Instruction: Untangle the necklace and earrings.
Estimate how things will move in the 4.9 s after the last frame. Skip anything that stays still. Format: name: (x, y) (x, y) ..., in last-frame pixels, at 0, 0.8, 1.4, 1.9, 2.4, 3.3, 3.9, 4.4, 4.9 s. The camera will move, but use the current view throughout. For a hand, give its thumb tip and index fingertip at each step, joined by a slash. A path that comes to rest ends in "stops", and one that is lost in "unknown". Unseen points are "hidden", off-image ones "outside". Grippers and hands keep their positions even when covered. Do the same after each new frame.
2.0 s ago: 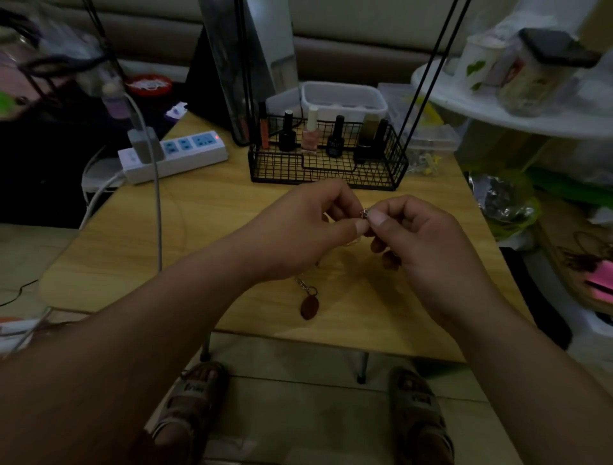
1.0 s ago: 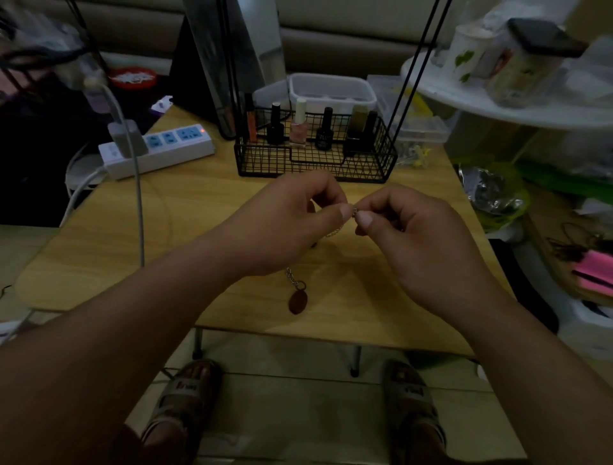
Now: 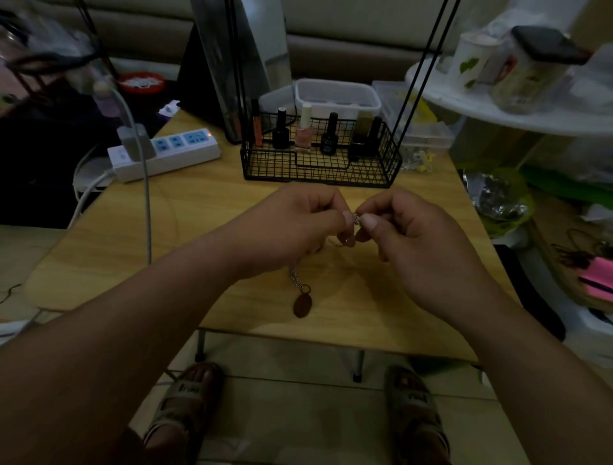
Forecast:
thin metal chain necklace: (356, 221) (353, 224) (365, 216) (357, 256) (363, 250) (362, 242) (357, 233) (351, 252) (354, 240)
left hand: (347, 217)/(348, 234) (348, 219)/(347, 238) (352, 224)/(351, 229) (354, 230)/(359, 226) (351, 220)/(355, 224) (356, 237)/(353, 250) (352, 231)/(351, 239) (351, 234)/(345, 241) (357, 217)/(352, 232)
right hand: (363, 217)/(358, 218) (362, 224)/(356, 230) (376, 212)/(372, 217) (383, 216)/(371, 218) (372, 258)/(364, 256) (369, 237)/(358, 246) (361, 235)/(363, 236) (354, 236)/(358, 236) (364, 225)/(356, 223)

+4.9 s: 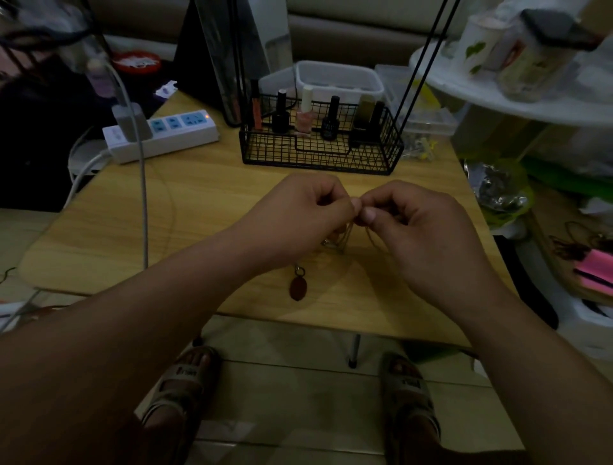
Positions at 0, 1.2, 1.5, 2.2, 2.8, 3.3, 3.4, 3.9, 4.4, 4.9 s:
thin metal chain necklace: (352, 225) (340, 212) (345, 207) (336, 207) (338, 213) (352, 203) (355, 202) (350, 203) (349, 215) (348, 213)
bunch of black cord jewelry with pendants: (299, 274) (295, 264) (296, 265) (295, 257) (298, 258) (297, 259) (298, 259) (300, 254) stops
left hand: (357, 201)/(351, 217) (336, 192)/(335, 204) (342, 200)/(342, 210) (328, 197)/(331, 202) (337, 193)/(331, 203) (352, 184)/(353, 199) (353, 187)/(354, 195) (344, 187)/(347, 195) (343, 200)/(337, 204) (336, 206)/(345, 193)
right hand: (363, 210)/(355, 207) (349, 194)/(348, 197) (355, 195)/(354, 196) (343, 202)/(340, 204) (345, 192)/(342, 200) (365, 179)/(359, 185) (371, 180)/(363, 188) (370, 189)/(362, 189) (359, 204)/(360, 203) (357, 214)/(350, 205)

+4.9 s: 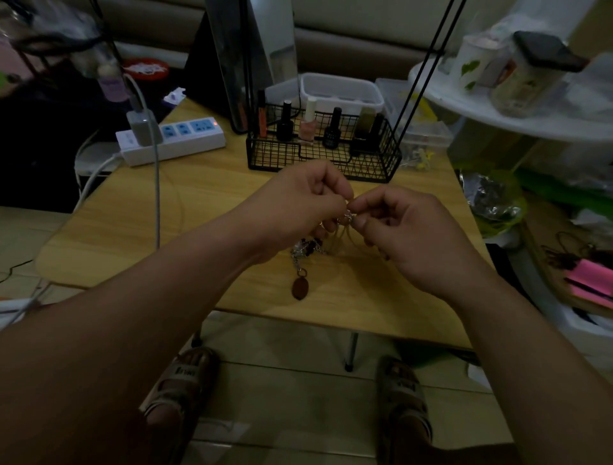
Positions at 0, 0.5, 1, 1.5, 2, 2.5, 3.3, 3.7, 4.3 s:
thin metal chain necklace: (349, 218) (358, 216) (357, 214) (355, 215) (355, 200) (345, 211) (349, 217) stops
left hand: (338, 211)/(346, 199) (351, 215)/(358, 210) (348, 207)/(352, 215) (352, 205)/(350, 216) (346, 194)/(350, 206) (343, 198)/(343, 210) (341, 212)/(342, 214) (338, 211)/(341, 214) (331, 211)/(337, 217)
right hand: (357, 219)/(350, 210) (368, 204)/(365, 207) (359, 222)/(358, 211) (359, 215)/(361, 216) (365, 196)/(364, 195) (350, 216)/(346, 213) (348, 216)/(350, 208) (350, 213)/(354, 200) (345, 212)/(351, 203)

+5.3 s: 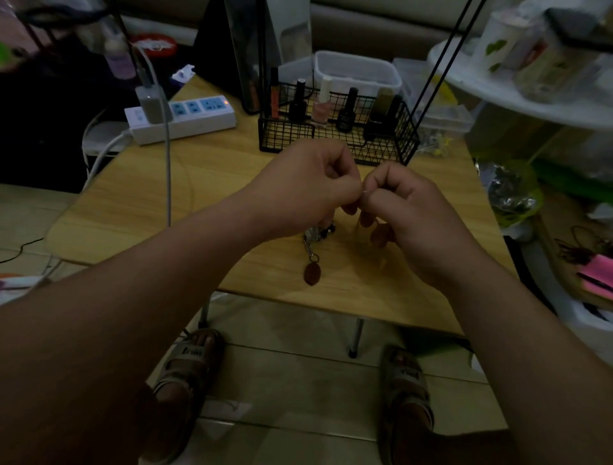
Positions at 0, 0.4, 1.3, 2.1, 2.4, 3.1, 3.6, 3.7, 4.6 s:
thin metal chain necklace: (362, 199) (362, 182) (372, 195) (375, 205) (374, 208) (367, 189) (387, 181) (394, 178) (387, 178)
bunch of black cord jewelry with pendants: (315, 240) (312, 236) (314, 236) (317, 238) (318, 237) (321, 231) (331, 232) (340, 234) (311, 213)
left hand: (356, 189)/(354, 189) (350, 172)/(352, 183) (356, 179)/(359, 191) (377, 192)/(362, 195) (379, 193)/(361, 201) (350, 171)/(345, 178) (363, 188)/(353, 197) (364, 191)/(354, 201) (337, 158)/(334, 168)
right hand: (359, 200)/(362, 201) (385, 173)/(385, 174) (376, 177)/(374, 186) (382, 166)/(377, 183) (376, 169)/(373, 184) (387, 189)/(404, 187) (452, 128)/(398, 182) (471, 122)/(402, 179) (482, 110)/(437, 157)

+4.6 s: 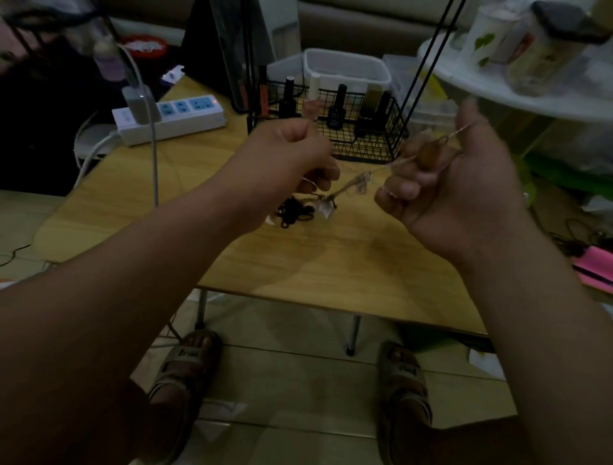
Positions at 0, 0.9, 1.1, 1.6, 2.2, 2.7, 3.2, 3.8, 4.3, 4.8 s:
thin metal chain necklace: (374, 173) (381, 163) (376, 187) (367, 164) (339, 181) (348, 181) (384, 165) (370, 207) (338, 222) (352, 209)
bunch of black cord jewelry with pendants: (299, 210) (311, 213) (302, 208) (298, 209) (283, 215) (278, 219) (282, 221) (270, 220) (272, 214) (270, 219)
left hand: (323, 154)/(320, 164) (318, 186)/(319, 202) (311, 165)/(319, 175) (296, 146)/(286, 150) (306, 112)/(310, 158) (316, 93)/(330, 202) (326, 188)/(327, 194) (318, 194)/(322, 199) (305, 181)/(329, 177) (319, 186)/(316, 186)
right hand: (466, 102)/(422, 150) (501, 85)/(497, 70) (462, 108)/(460, 86) (497, 95)/(496, 109) (377, 208)/(384, 219) (417, 129)/(422, 175) (488, 113)/(486, 121) (455, 124)/(451, 134) (333, 204)/(324, 207) (353, 178)/(342, 188)

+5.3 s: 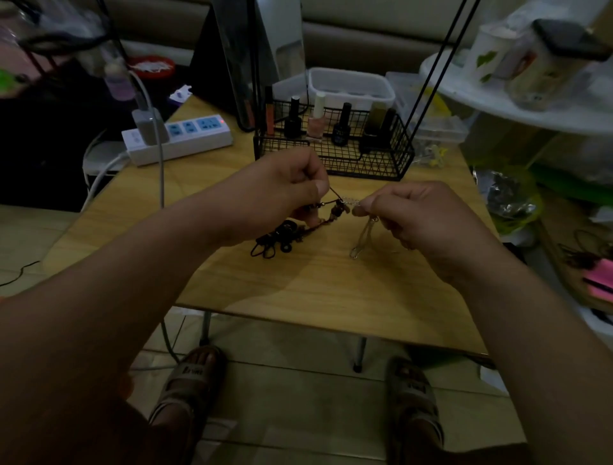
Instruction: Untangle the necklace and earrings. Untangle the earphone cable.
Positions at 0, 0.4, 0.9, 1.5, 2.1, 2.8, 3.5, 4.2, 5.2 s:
thin metal chain necklace: (365, 228) (366, 226) (349, 228) (353, 217) (366, 217) (381, 172) (371, 180) (373, 124) (334, 196)
bunch of black cord jewelry with pendants: (284, 234) (284, 237) (300, 240) (285, 249) (288, 248) (289, 236) stops
left hand: (322, 187)/(324, 194) (317, 188)/(331, 185) (341, 204)/(354, 193) (340, 204)/(329, 217) (333, 206)/(332, 218) (329, 178)/(331, 203) (299, 149)/(297, 152) (252, 106)/(250, 99) (238, 160)/(248, 146)
right hand: (365, 201)/(357, 209) (365, 195)/(362, 212) (360, 194)/(354, 206) (354, 210)/(353, 220) (371, 189)/(369, 196) (449, 153)/(439, 150) (457, 176)/(460, 166) (491, 151)/(472, 133) (431, 191)/(423, 173)

